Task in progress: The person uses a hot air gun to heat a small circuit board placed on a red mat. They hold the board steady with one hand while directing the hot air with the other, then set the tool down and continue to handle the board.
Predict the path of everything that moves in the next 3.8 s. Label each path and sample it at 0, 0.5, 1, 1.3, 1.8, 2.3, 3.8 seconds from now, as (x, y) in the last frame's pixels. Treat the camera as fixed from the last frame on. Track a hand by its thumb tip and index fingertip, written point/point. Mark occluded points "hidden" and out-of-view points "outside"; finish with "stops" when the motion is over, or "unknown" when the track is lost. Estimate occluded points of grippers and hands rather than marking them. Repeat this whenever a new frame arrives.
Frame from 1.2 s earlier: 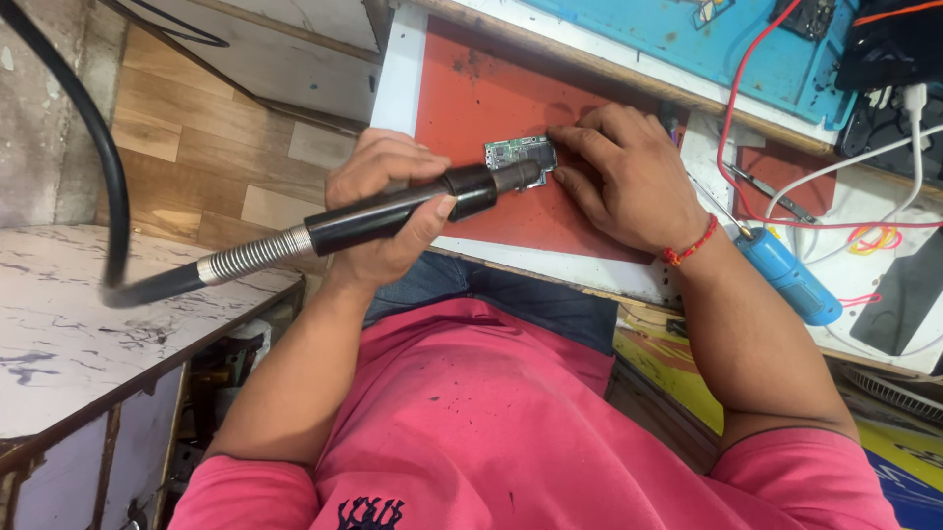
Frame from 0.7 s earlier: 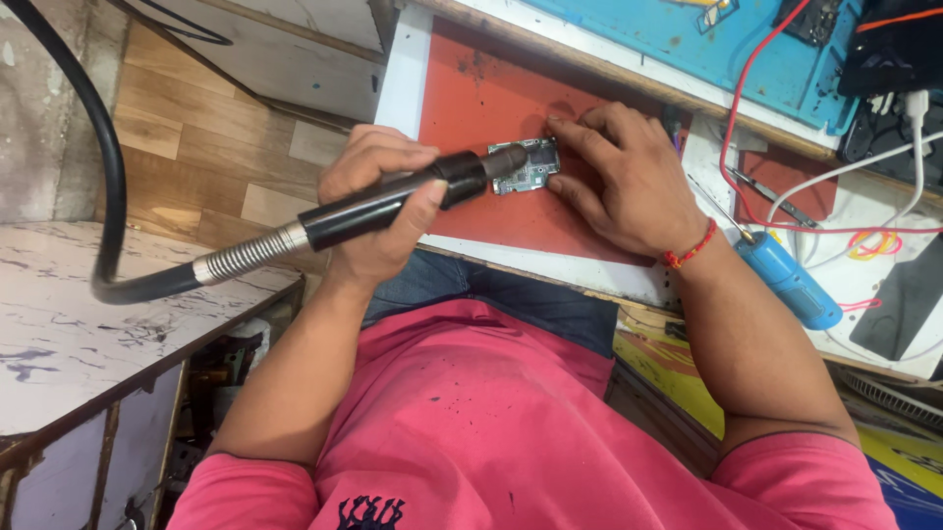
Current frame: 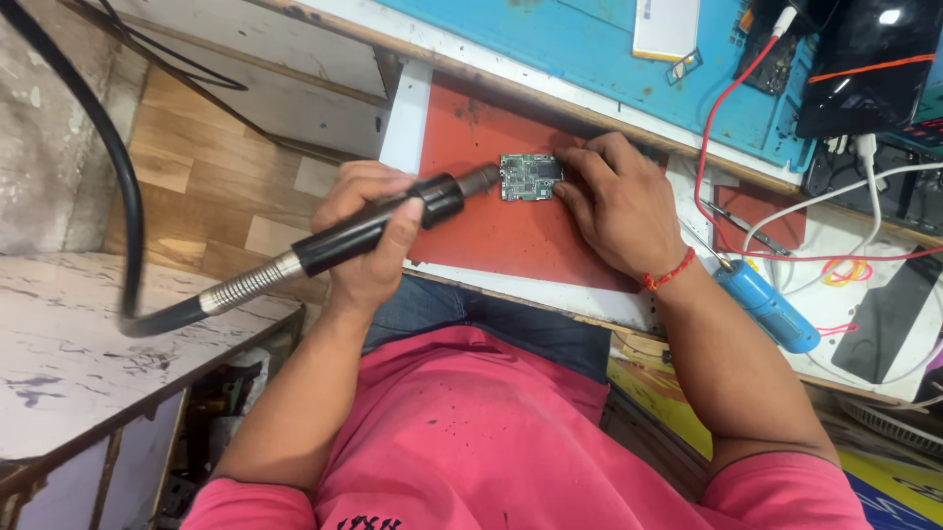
black hot air gun: (380, 225) (384, 217) (376, 224) (396, 237) (396, 231) (404, 231) outside
small green circuit board: (529, 177) (536, 180) (532, 184) (530, 188) (527, 189) (522, 193) (537, 205)
left hand: (424, 209)/(412, 197) (425, 207)/(414, 193) (419, 210)/(410, 197) (440, 230)/(432, 208) (444, 223)/(431, 198) (450, 227)/(437, 200) outside
right hand: (560, 187)/(563, 153) (565, 195)/(565, 161) (562, 196)/(564, 163) (561, 206)/(560, 170) (559, 209)/(554, 175) (556, 207)/(556, 172) (664, 293)/(725, 266)

